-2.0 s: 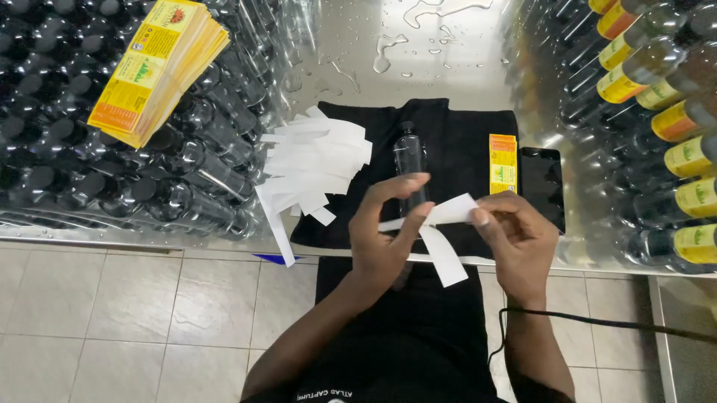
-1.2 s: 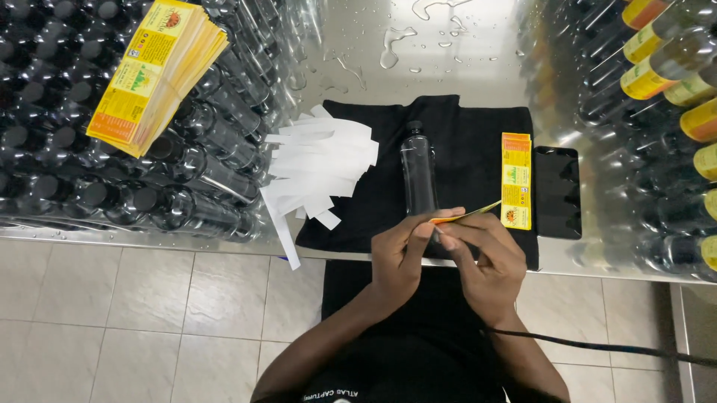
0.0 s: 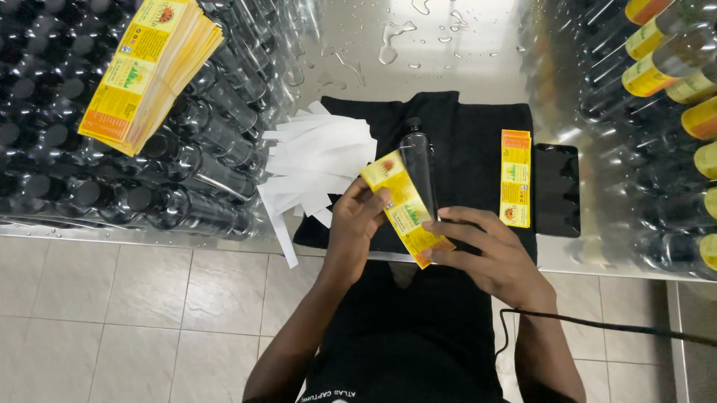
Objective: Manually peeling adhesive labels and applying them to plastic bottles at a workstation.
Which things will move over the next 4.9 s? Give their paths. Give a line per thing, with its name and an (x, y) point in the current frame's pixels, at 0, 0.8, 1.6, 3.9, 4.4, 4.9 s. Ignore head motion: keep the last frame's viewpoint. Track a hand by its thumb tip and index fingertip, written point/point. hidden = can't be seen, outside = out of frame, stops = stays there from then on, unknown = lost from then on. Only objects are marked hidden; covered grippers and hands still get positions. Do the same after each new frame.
clear plastic bottle with black cap: (418, 175) (436, 170) (427, 168) (432, 179) stops
yellow adhesive label: (406, 209) (382, 198) (364, 176) (394, 192) (440, 221) (443, 193)
left hand: (385, 193)/(385, 177) (357, 190)/(356, 185) (333, 175)/(332, 167) (367, 195)/(364, 186) (407, 220)/(406, 210) (412, 189)/(408, 183)
right hand: (446, 254)/(430, 253) (455, 216)/(461, 188) (421, 207)/(431, 158) outside (479, 257)/(467, 229) (462, 190)/(467, 197)

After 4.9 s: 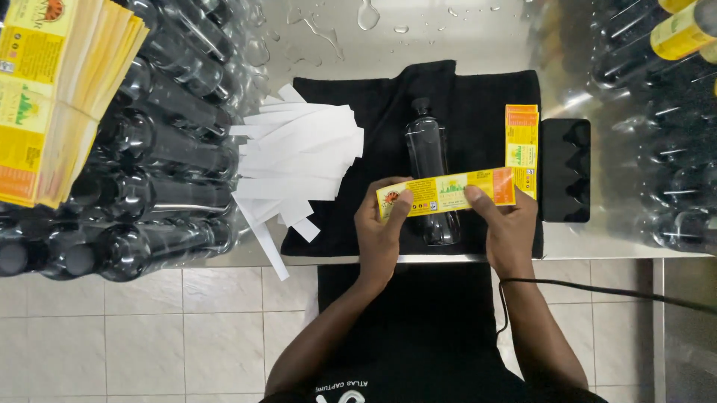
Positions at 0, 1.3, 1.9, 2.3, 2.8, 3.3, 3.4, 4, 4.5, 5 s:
clear plastic bottle with black cap: (431, 170) (431, 170) (431, 170) (431, 170) (435, 180) (484, 195) (480, 189) (438, 215) (431, 251) (437, 204)
yellow adhesive label: (446, 194) (440, 169) (440, 168) (438, 167) (440, 179) (476, 217) (474, 209) (447, 234) (444, 271) (439, 222)
left hand: (410, 195)/(405, 183) (407, 167)/(404, 158) (408, 165)/(404, 157) (414, 164)/(405, 154) (418, 172)/(408, 156) (423, 251)/(380, 192) (437, 276)/(409, 222) (405, 233)/(427, 187) (416, 267)/(430, 216) (455, 243)/(447, 179)
right hand: (468, 190)/(472, 194) (465, 165)/(467, 163) (467, 164)/(467, 164) (460, 163)/(464, 166) (462, 199)/(466, 180) (441, 263)/(446, 222) (440, 252)/(458, 216) (439, 246)/(484, 218) (424, 276)/(466, 245) (421, 263)/(451, 227)

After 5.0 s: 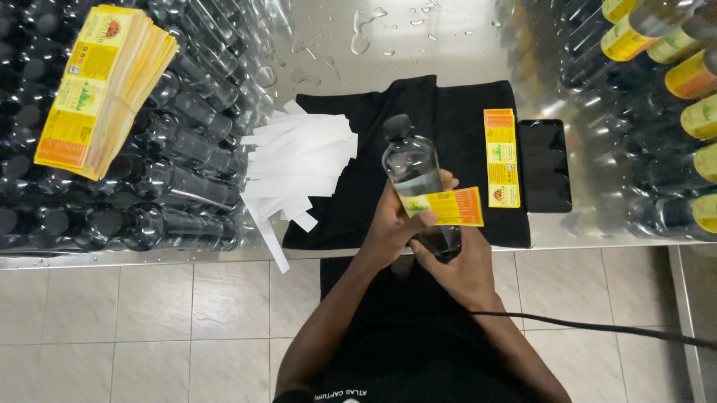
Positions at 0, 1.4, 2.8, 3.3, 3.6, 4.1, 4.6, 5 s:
clear plastic bottle with black cap: (420, 190) (412, 206) (413, 202) (585, 194) (669, 126) (653, 82) (658, 73) (658, 73)
yellow adhesive label: (422, 207) (416, 213) (422, 212) (562, 200) (648, 136) (640, 90) (647, 79) (647, 79)
left hand: (433, 217)/(427, 166) (421, 216)/(422, 173) (424, 197)/(424, 177) (531, 290)/(509, 191) (479, 264)/(465, 205) (435, 235)/(424, 197) (430, 242)/(423, 209) (419, 244)/(414, 218)
right hand: (409, 248)/(437, 217) (408, 253)/(448, 220) (422, 246)/(460, 215) (518, 217)/(556, 203) (604, 148)/(647, 142) (595, 115)/(648, 114) (562, 72)/(574, 51) (571, 69)/(585, 50)

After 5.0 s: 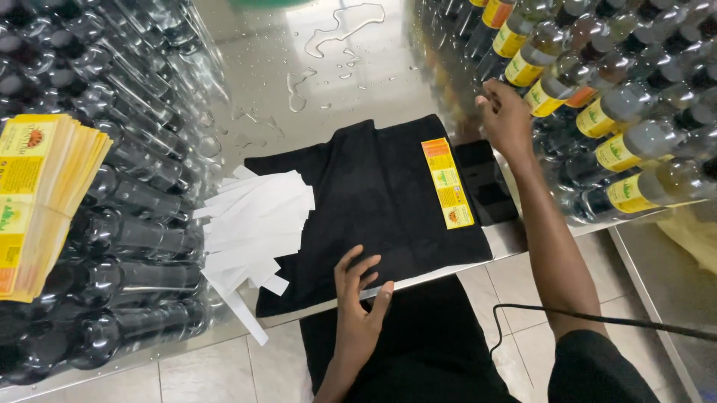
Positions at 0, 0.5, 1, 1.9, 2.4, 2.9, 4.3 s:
yellow adhesive label: (447, 184) (447, 184) (447, 184) (447, 184) (447, 184) (445, 182) (410, 221)
left hand: (390, 283)/(380, 258) (387, 285)/(378, 261) (387, 285)/(382, 264) (224, 99)/(199, 87) unknown
right hand: (481, 99)/(487, 82) (486, 94)/(490, 80) (482, 103)/(480, 91) (466, 178)/(458, 167) (465, 254)/(457, 233) (448, 234)/(457, 199) (452, 235)/(462, 224)

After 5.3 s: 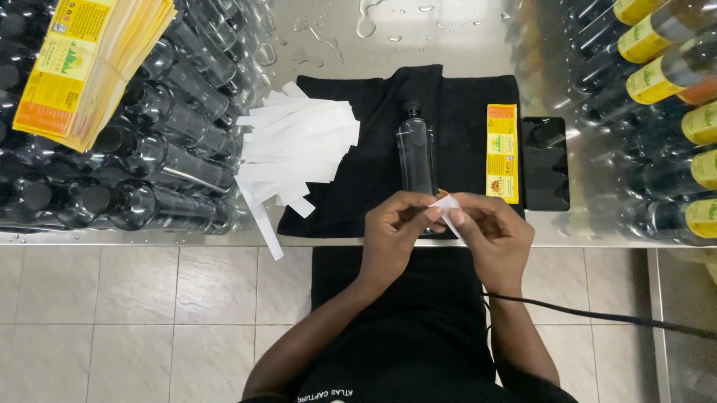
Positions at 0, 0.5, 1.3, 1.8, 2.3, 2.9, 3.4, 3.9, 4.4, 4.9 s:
clear plastic bottle with black cap: (417, 166) (417, 166) (417, 166) (417, 166) (417, 166) (417, 166) (417, 166) (417, 166) (439, 163) (444, 164)
yellow adhesive label: (447, 206) (397, 181) (438, 192) (453, 203) (427, 195) (424, 217) (522, 145) (379, 192) (358, 182) (365, 186)
white label backing strip: (449, 213) (400, 189) (439, 247) (430, 226) (409, 212) (411, 210) hidden hidden hidden hidden
left hand: (439, 211)/(438, 203) (341, 158)/(340, 142) (416, 195)/(402, 167) (451, 250)/(441, 193) (389, 198)/(411, 185) (410, 192)/(427, 184) (253, 121)/(241, 105) (361, 166)/(359, 161) (334, 163)/(320, 157) (340, 169)/(327, 162)
right hand: (449, 212)/(457, 197) (469, 248)/(461, 247) (485, 186)/(481, 179) (443, 223)/(446, 215) (454, 211)/(449, 202) (429, 216)/(423, 204) (577, 175)/(587, 167) (420, 226)/(406, 210) (456, 192)/(474, 158) (435, 192)/(466, 134)

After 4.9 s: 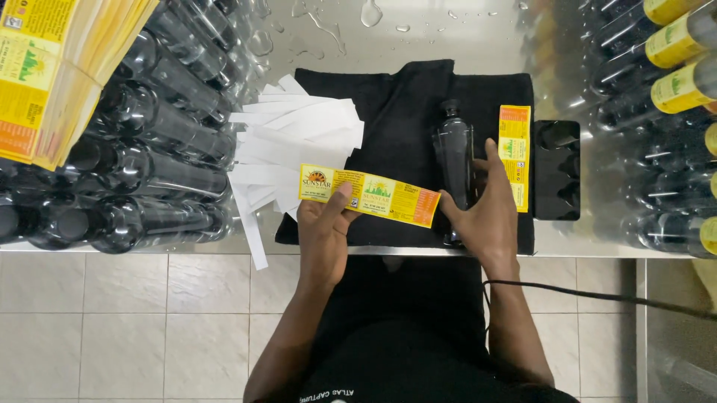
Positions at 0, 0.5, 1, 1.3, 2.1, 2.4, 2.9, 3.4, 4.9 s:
clear plastic bottle with black cap: (455, 174) (424, 175) (425, 174) (425, 174) (425, 174) (425, 174) (425, 174) (425, 174) (408, 168)
yellow adhesive label: (370, 195) (370, 169) (436, 187) (431, 190) (429, 177) (432, 172) (431, 172) (430, 171) (402, 167)
left hand: (345, 182)/(330, 170) (344, 168)/(334, 161) (416, 191)/(407, 178) (409, 195)/(399, 182) (402, 171)/(394, 169) (404, 165)/(398, 156) (405, 166)/(399, 156) (406, 165)/(401, 156) (390, 161)/(378, 145)
right hand: (445, 203)/(482, 144) (410, 201)/(444, 148) (484, 196)/(476, 181) (475, 194)/(469, 184) (463, 166)/(469, 173) (468, 163)/(471, 168) (467, 163)/(469, 165) (466, 163)/(467, 164) (442, 188)/(472, 163)

